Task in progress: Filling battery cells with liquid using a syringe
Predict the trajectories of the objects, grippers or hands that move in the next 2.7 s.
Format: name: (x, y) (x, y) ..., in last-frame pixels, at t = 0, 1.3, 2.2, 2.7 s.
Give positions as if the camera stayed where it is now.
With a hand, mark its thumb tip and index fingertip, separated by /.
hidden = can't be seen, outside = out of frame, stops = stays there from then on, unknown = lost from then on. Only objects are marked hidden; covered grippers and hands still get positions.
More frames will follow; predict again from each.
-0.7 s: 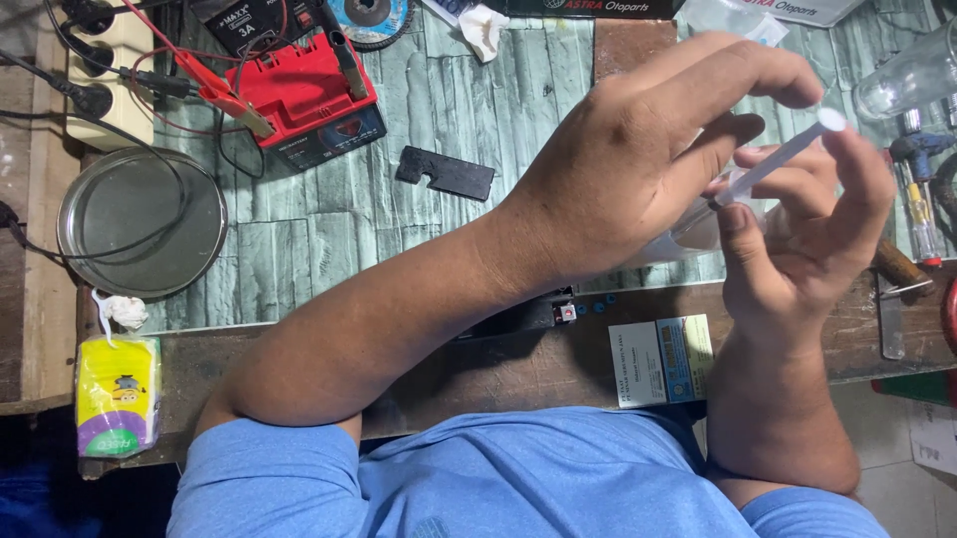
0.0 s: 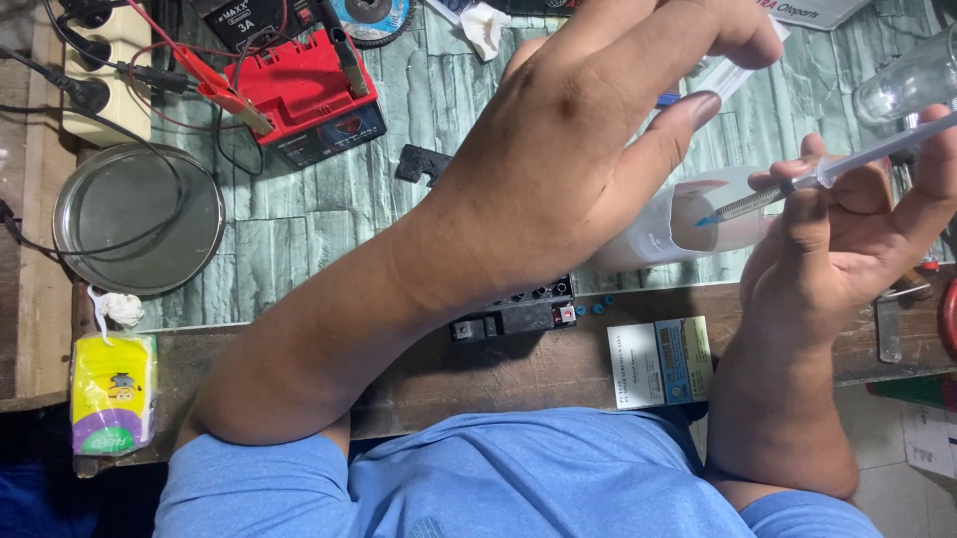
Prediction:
plastic syringe with blue needle hub: (819, 178) (838, 207) (843, 199) (870, 235)
left hand: (699, 111)/(749, 57) (506, 292)/(515, 256) (480, 270)/(515, 252) (489, 273)/(515, 245)
right hand: (802, 182)/(938, 132) (822, 214)/(949, 189) (858, 201)/outside (939, 246)/(918, 225)

